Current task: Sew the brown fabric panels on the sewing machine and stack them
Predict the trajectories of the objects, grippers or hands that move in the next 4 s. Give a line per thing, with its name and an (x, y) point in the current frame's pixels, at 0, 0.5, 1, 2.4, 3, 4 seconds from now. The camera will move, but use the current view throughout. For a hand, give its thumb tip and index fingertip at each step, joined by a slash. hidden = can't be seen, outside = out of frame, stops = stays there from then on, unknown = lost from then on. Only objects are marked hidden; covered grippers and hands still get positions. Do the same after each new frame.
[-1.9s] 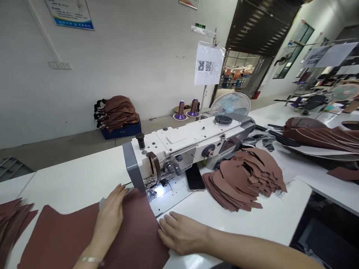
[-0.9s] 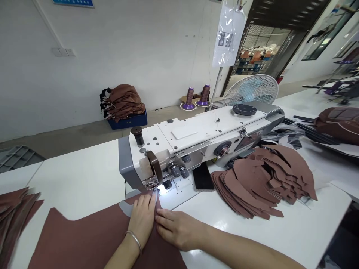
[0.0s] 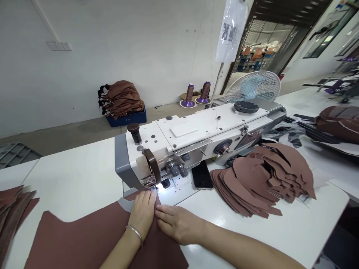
large brown fabric panel: (101, 239) (102, 242) (102, 236) (98, 226) (98, 215) (97, 205)
curved brown strip with grey backing: (134, 203) (138, 208) (140, 206) (150, 194) (156, 191) (156, 199)
left hand: (148, 201)/(154, 192) (149, 203)/(155, 195) (148, 201)/(154, 195) (150, 201)/(153, 201) (153, 198)/(157, 197) (149, 196)/(154, 192)
right hand: (163, 230)/(158, 221) (164, 231)/(160, 223) (161, 223)/(157, 215) (161, 219)/(155, 210) (157, 217)/(152, 207) (157, 228)/(153, 218)

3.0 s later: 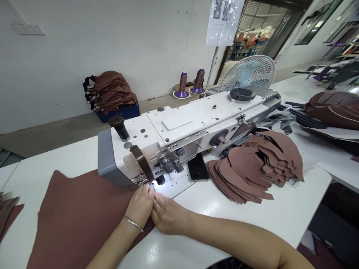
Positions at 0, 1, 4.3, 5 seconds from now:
large brown fabric panel: (90, 218) (86, 209) (55, 265) (55, 264)
curved brown strip with grey backing: (151, 188) (151, 197) hidden hidden
left hand: (148, 194)/(153, 192) (144, 193)/(150, 188) (82, 178)/(84, 178) unknown
right hand: (153, 213)/(148, 203) (154, 224)/(149, 215) (159, 195)/(155, 196) (160, 191)/(156, 190)

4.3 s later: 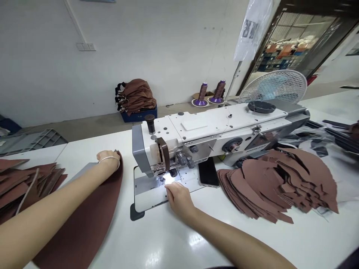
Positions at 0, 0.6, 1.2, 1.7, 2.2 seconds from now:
right hand: (170, 189)/(165, 189) (171, 185)/(167, 184) (167, 179)/(165, 176) (165, 178)/(164, 178) (168, 177)/(166, 178)

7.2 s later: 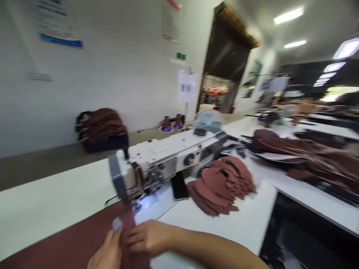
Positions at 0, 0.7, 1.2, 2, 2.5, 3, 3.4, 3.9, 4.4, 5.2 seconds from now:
large brown fabric panel: (79, 243) outside outside outside outside outside (78, 265) (82, 259) (81, 256) (81, 244)
curved brown strip with grey backing: (117, 223) (127, 225) (130, 231) (128, 232) (129, 230) (130, 230) (131, 223) (135, 219) (136, 218) (139, 214)
left hand: (120, 240)/(125, 226) (123, 242)/(134, 224) (134, 235)/(140, 221) (134, 231)/(140, 217) (132, 230)/(140, 216) (135, 232)/(139, 222) (136, 224)/(139, 217) (136, 220)/(139, 215) (129, 221)/(136, 216) (134, 215)/(137, 216)
right hand: (136, 257)/(133, 255) (141, 258)/(136, 256) (142, 255)/(138, 248) (143, 252)/(139, 245) (142, 250)/(137, 243) (144, 251)/(140, 246) (141, 240)/(139, 237) (143, 237)/(140, 234) (144, 237)/(142, 235) (144, 235)/(139, 229)

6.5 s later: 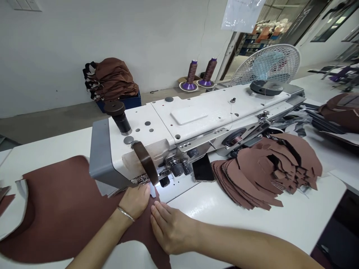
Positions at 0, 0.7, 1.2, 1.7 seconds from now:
large brown fabric panel: (76, 209) (76, 197) (74, 191) (74, 191)
right hand: (157, 230)/(151, 217) (149, 218)/(145, 207) (148, 211)/(142, 199) (147, 209)/(142, 197)

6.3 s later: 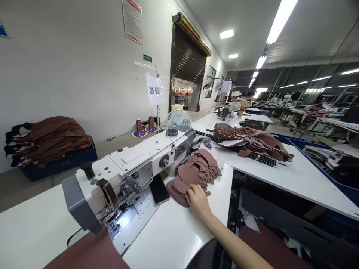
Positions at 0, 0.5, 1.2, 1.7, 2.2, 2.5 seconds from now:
large brown fabric panel: (90, 256) (90, 256) outside outside outside outside
curved brown strip with grey backing: (181, 194) (161, 205) (53, 257) outside outside outside
right hand: (188, 191)/(187, 193) (173, 216)/(169, 215) outside outside outside outside

